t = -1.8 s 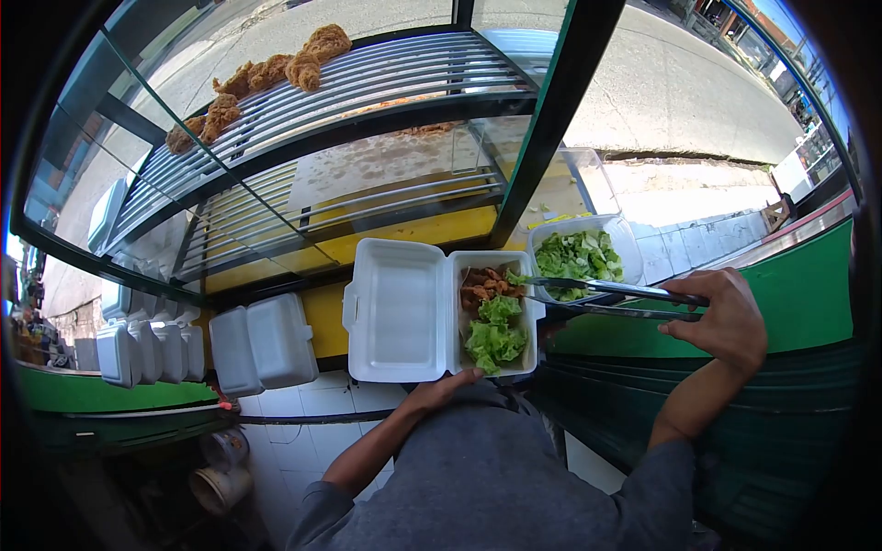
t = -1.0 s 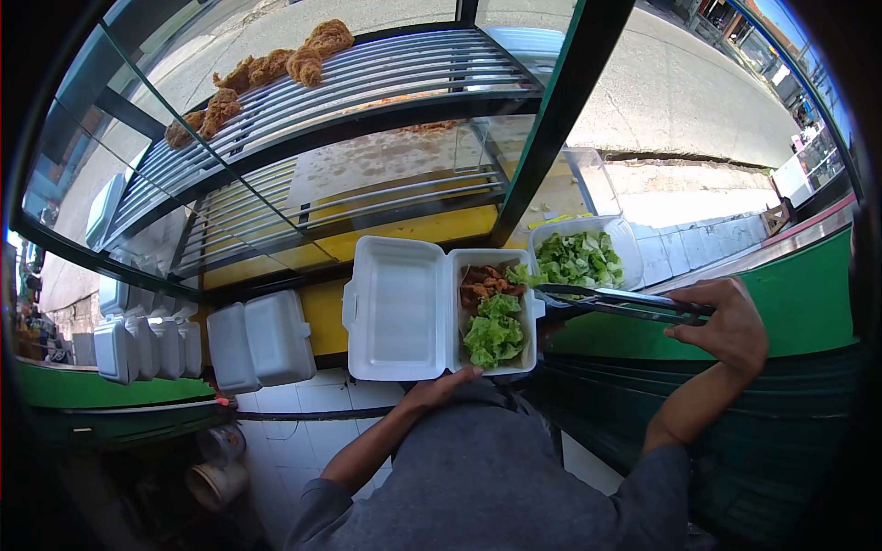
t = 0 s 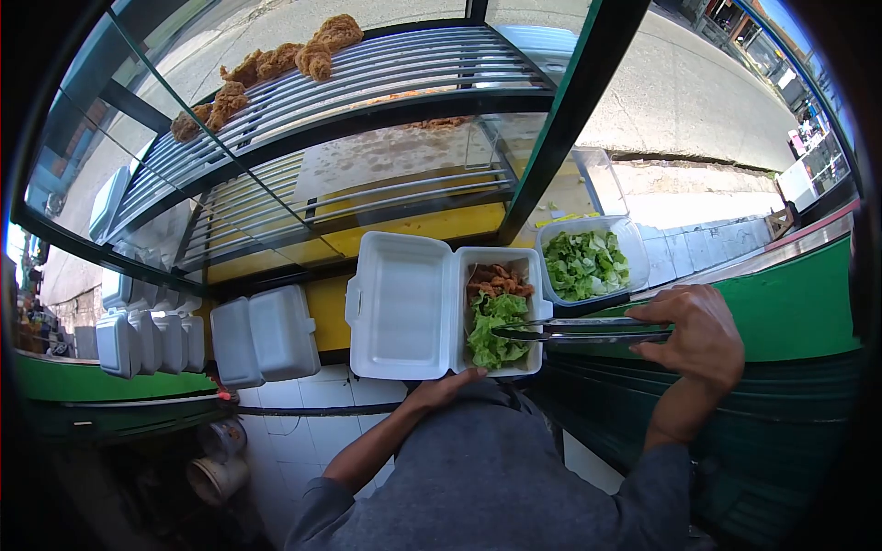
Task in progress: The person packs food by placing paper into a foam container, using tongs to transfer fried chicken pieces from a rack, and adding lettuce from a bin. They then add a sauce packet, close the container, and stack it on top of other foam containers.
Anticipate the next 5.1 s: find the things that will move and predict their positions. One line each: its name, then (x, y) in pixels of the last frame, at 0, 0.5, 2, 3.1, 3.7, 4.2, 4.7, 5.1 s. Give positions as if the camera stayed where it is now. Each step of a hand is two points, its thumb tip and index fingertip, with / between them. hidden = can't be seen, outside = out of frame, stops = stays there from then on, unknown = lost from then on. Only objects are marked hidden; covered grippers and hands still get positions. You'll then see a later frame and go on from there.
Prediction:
white foam clamshell container: (452, 307) (454, 308) (391, 338) (304, 341) (308, 345) (304, 341) (309, 340) (315, 339)
metal tongs with green handle: (593, 331) (626, 257) (509, 344) (517, 111) (308, 116) (455, 306) (416, 231) (405, 224)
sliding glass panel: (404, 124) (404, 124) (404, 124) (388, 109) (292, 135) (275, 141) stops
left hand: (480, 369)/(480, 367) (482, 368)/(478, 368) (431, 383)/(448, 385) (337, 382)/(359, 374) (335, 381)/(354, 373) stops
right hand: (639, 349)/(632, 316) (660, 289)/(663, 260) (558, 352)/(551, 326) (467, 166)/(486, 146) (295, 223)/(309, 187) (452, 350)/(463, 335) (415, 236)/(433, 215) (380, 261)/(378, 240)

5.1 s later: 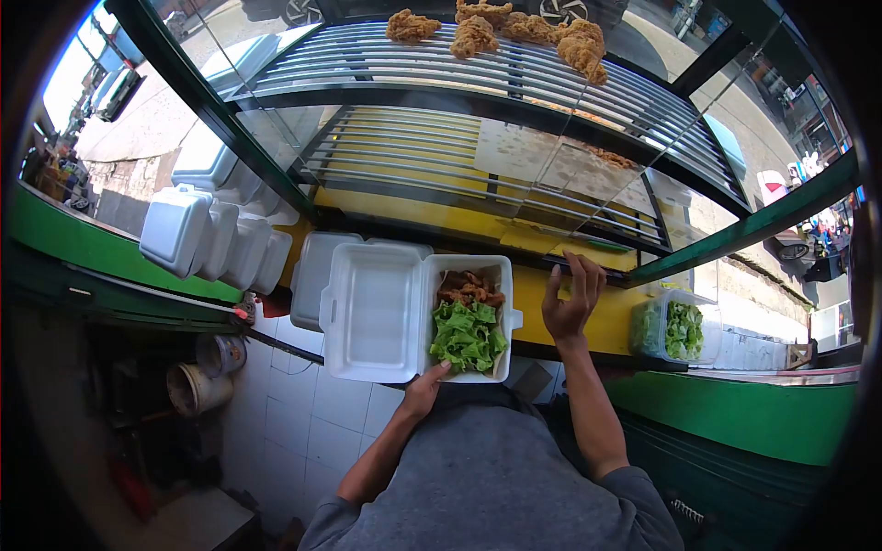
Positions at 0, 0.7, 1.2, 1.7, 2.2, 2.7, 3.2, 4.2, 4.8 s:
white foam clamshell container: (437, 310) (441, 310) (488, 317) (509, 335) (501, 348) (516, 337) (508, 333) (558, 335) (562, 335)
yellow and red sauce packet: hidden hidden hidden hidden hidden (697, 278) (573, 354) hidden hidden
sliding glass panel: (627, 145) (607, 147) (616, 155) (586, 140) stops
right hand: (557, 266)/(569, 247) (567, 183)/(615, 135) (679, 228)/(729, 204) (698, 241)/(700, 234) (653, 268)/(647, 256) (703, 285)/(705, 284) (608, 346)/(611, 341) (592, 332)/(583, 332) (595, 333)/(589, 331)

